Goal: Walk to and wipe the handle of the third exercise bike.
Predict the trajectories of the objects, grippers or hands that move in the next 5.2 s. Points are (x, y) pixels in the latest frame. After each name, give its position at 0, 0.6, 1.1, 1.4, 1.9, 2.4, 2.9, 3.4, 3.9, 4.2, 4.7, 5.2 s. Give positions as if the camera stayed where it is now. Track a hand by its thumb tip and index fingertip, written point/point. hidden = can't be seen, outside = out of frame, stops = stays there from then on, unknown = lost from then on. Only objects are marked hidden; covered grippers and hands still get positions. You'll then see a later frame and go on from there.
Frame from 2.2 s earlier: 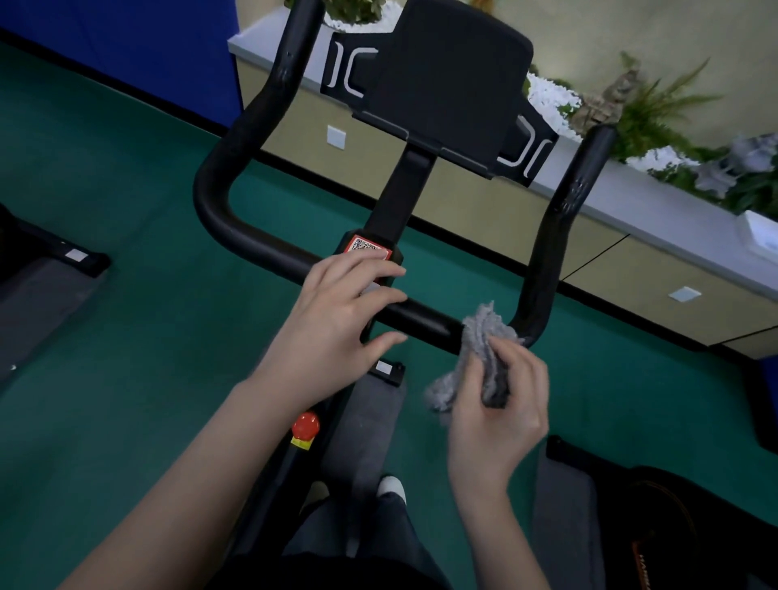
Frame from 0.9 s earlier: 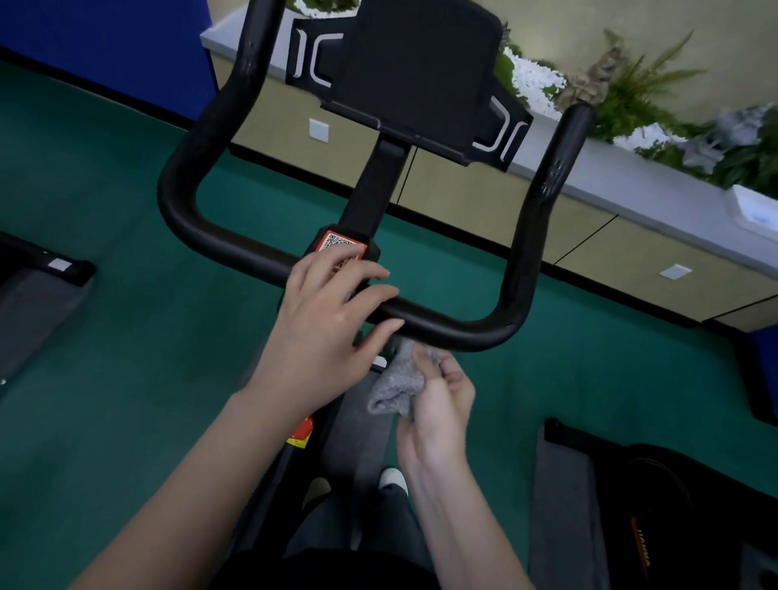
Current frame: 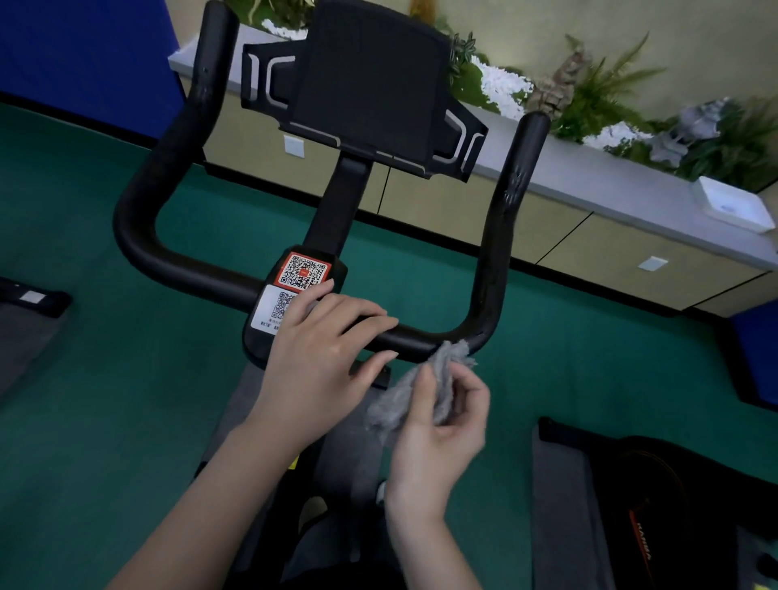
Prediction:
gray cleaning cloth: (423, 387) (469, 342) (411, 314) (418, 318) (457, 326) (489, 306) (508, 309) (504, 322) (488, 341) (516, 286) (471, 294) (457, 305)
left hand: (392, 342)/(389, 318) (391, 344)/(389, 318) (388, 345)/(378, 316) (389, 346)/(377, 318) (452, 352)/(426, 321) (450, 351)/(431, 335) (452, 349)/(435, 334) (452, 349)/(434, 333) (475, 349)/(449, 330) (480, 344)/(461, 329) (489, 342)/(467, 328) (486, 345)/(448, 335)
right hand: (428, 365)/(449, 364) (452, 346)/(459, 330) (392, 308)/(386, 308) (393, 309)/(390, 315) (449, 317)/(442, 312) (500, 309)/(498, 294) (523, 309)/(537, 298) (510, 321)/(513, 313) (499, 324)/(486, 318) (514, 281)/(520, 270) (466, 299)/(456, 293) (444, 320)/(438, 321)

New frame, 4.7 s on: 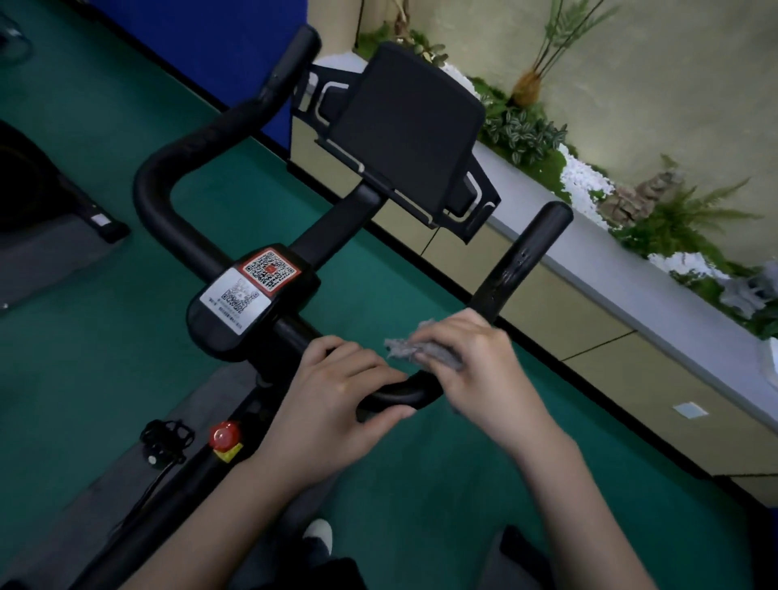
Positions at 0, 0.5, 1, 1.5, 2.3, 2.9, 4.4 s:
gray cleaning cloth: (424, 352) (409, 358) (434, 324) (465, 321) (493, 346) (460, 357) (468, 290)
left hand: (418, 406)/(406, 384) (415, 408)/(383, 383) (416, 407)/(388, 383) (448, 395)/(423, 376) (480, 355)/(467, 323) (474, 360)/(468, 322) (472, 362)/(456, 322)
right hand: (419, 355)/(409, 345) (390, 367)/(385, 366) (427, 319)/(421, 318) (463, 327)/(459, 313) (495, 349)/(507, 340) (466, 335)/(466, 326) (471, 295)/(459, 284)

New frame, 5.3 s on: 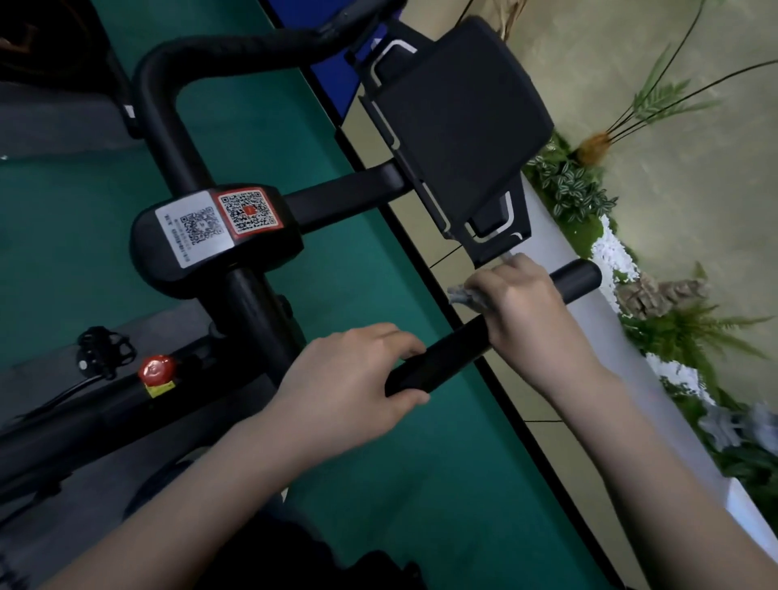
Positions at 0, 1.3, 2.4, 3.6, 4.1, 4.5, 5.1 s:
gray cleaning cloth: (472, 296) (530, 321) (497, 352) (484, 355) (602, 285) (569, 252) (486, 296)
left hand: (436, 386)/(429, 345) (468, 354)/(476, 322) (466, 355)/(486, 328) (486, 350)/(496, 319) (493, 347)/(507, 317) (493, 349)/(501, 315) (474, 353)/(475, 324)
right hand: (478, 290)/(474, 295) (523, 324)/(532, 315) (501, 339)/(503, 332) (488, 327)/(498, 322) (605, 284)/(622, 272) (574, 251)/(563, 243) (499, 286)/(483, 281)

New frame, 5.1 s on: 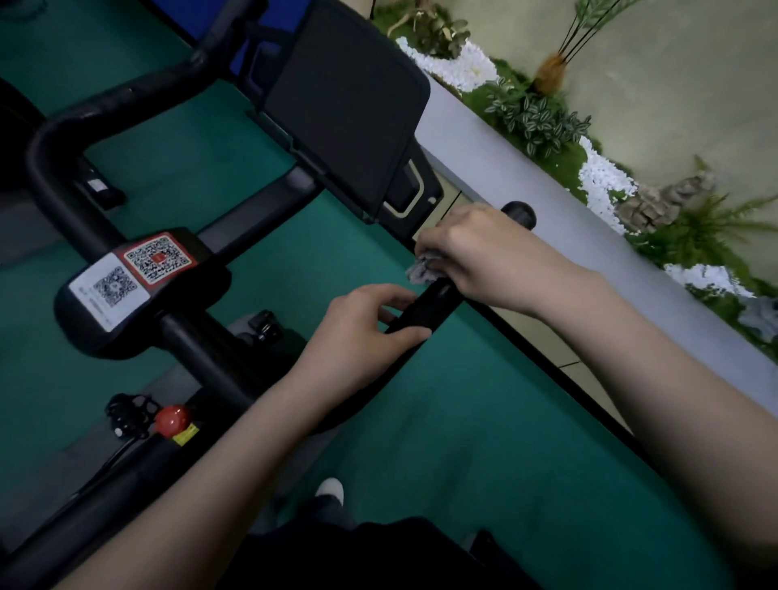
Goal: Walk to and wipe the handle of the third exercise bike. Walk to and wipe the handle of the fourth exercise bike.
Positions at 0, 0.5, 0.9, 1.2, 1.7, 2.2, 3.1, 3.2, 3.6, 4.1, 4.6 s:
gray cleaning cloth: (427, 268) (446, 246) (477, 190) (543, 228) (501, 279) (456, 341) outside outside outside (698, 485) (675, 366)
left hand: (427, 328)/(423, 298) (430, 319)/(421, 286) (462, 296)/(455, 253) (456, 294)/(457, 254) (458, 295)/(462, 257) (448, 297)/(455, 261) (592, 533)/(583, 465) (612, 561)/(600, 489) (624, 569)/(613, 511) (587, 437)/(565, 402) (554, 359)/(530, 340)
right hand: (435, 254)/(420, 254) (450, 233)/(445, 229) (482, 183)/(470, 172) (551, 219)/(548, 203) (515, 254)/(510, 245) (463, 314)/(459, 307) outside outside outside (701, 472)/(709, 470) (670, 357)/(683, 353)

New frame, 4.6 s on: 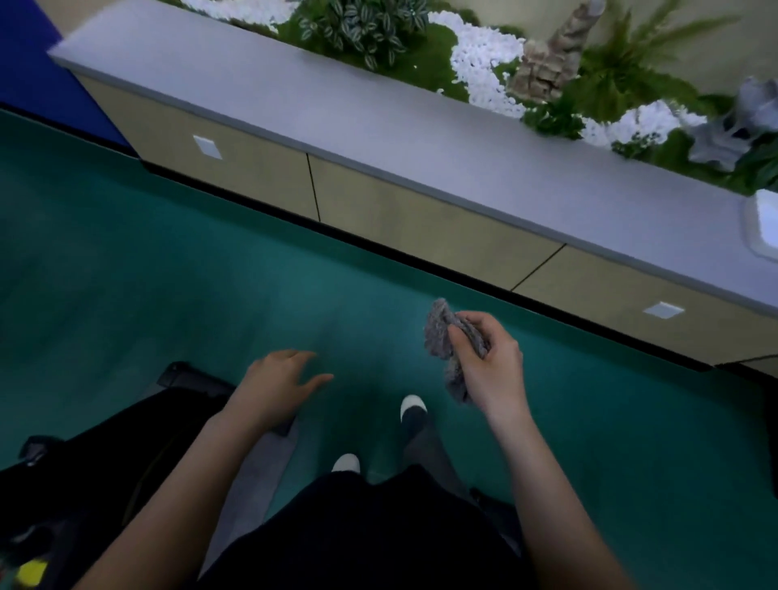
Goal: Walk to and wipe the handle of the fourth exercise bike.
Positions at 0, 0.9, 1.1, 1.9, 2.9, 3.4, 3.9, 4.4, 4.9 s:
gray cleaning cloth: (451, 342) (426, 160) (369, 119) (215, 39) outside outside outside outside outside
left hand: (330, 374)/(315, 351) (332, 222)/(309, 223) (292, 182)/(270, 185) (182, 133)/(159, 149) outside outside outside outside outside
right hand: (451, 327)/(451, 323) (418, 150)/(416, 140) (362, 109)/(357, 103) (206, 34)/(199, 29) outside outside outside outside outside

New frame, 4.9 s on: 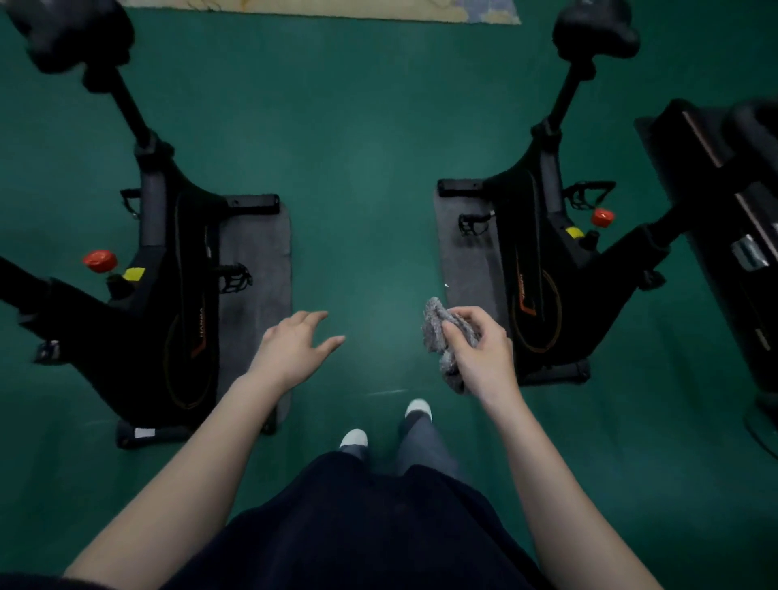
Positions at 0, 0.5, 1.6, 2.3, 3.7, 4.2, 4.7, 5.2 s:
gray cleaning cloth: (445, 337) (444, 195) (234, 54) (77, 39) outside outside outside outside
left hand: (342, 334)/(323, 308) (359, 227)/(330, 215) (204, 130)/(173, 139) (126, 140)/(107, 180) outside outside outside outside
right hand: (443, 323)/(443, 317) (438, 183)/(435, 180) (224, 49)/(218, 43) (70, 45)/(61, 32) outside outside outside outside

